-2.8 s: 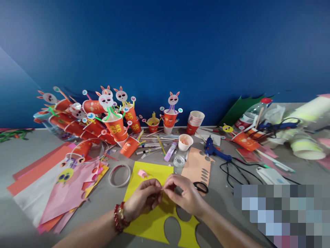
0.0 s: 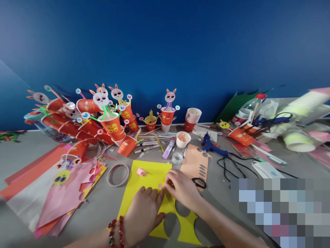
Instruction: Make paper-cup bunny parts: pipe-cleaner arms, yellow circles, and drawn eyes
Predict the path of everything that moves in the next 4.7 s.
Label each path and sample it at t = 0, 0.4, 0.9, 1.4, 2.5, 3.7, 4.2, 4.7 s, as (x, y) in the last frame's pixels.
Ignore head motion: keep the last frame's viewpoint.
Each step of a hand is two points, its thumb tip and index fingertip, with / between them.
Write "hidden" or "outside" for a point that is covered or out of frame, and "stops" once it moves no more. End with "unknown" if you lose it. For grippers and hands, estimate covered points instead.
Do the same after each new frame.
left hand: (165, 215)/(164, 189) (165, 216)/(164, 190) (163, 214)/(161, 187) (161, 213)/(158, 186) (160, 207)/(158, 187) (133, 165)/(133, 169) (139, 182)/(143, 183) (141, 180)/(150, 177)
right hand: (166, 182)/(168, 186) (168, 182)/(168, 183) (167, 184)/(167, 184) (167, 184)/(167, 184) (166, 184)/(167, 184) (177, 179)/(173, 182) (178, 173)/(170, 171) (176, 171)/(167, 170)

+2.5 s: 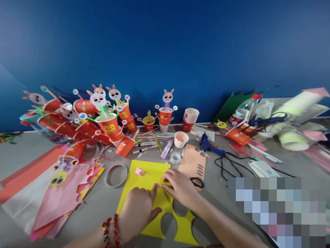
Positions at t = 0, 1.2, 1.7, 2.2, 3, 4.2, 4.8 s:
left hand: (158, 207)/(156, 187) (131, 166)/(131, 169) (137, 182)/(141, 184) (139, 180)/(148, 177) (127, 175)/(136, 171) (157, 203)/(163, 190) (154, 203)/(158, 201)
right hand: (165, 184)/(165, 184) (176, 179)/(171, 182) (176, 173)/(168, 171) (174, 171)/(165, 170) (176, 165)/(169, 160) (195, 150)/(190, 147) (186, 154)/(182, 152)

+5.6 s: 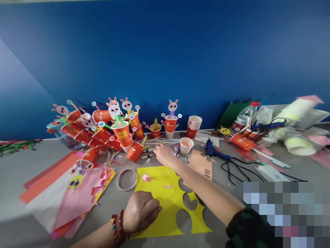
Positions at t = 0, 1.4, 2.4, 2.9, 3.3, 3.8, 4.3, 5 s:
white marker pen: hidden (170, 170) (193, 162) (200, 161) (195, 165) (190, 178) (260, 166) (179, 180)
white marker cap: hidden (153, 180) (173, 156) (179, 157) (174, 166) (165, 180) (144, 191) (161, 216)
left hand: (159, 205)/(158, 209) (159, 189)/(156, 184) (120, 205)/(120, 209) unknown
right hand: (156, 153)/(155, 155) (170, 167)/(164, 169) (193, 162)/(185, 160) (199, 159)/(192, 159) (194, 162)/(188, 165) (185, 174)/(179, 179) (227, 158)/(221, 166) (171, 183)/(172, 183)

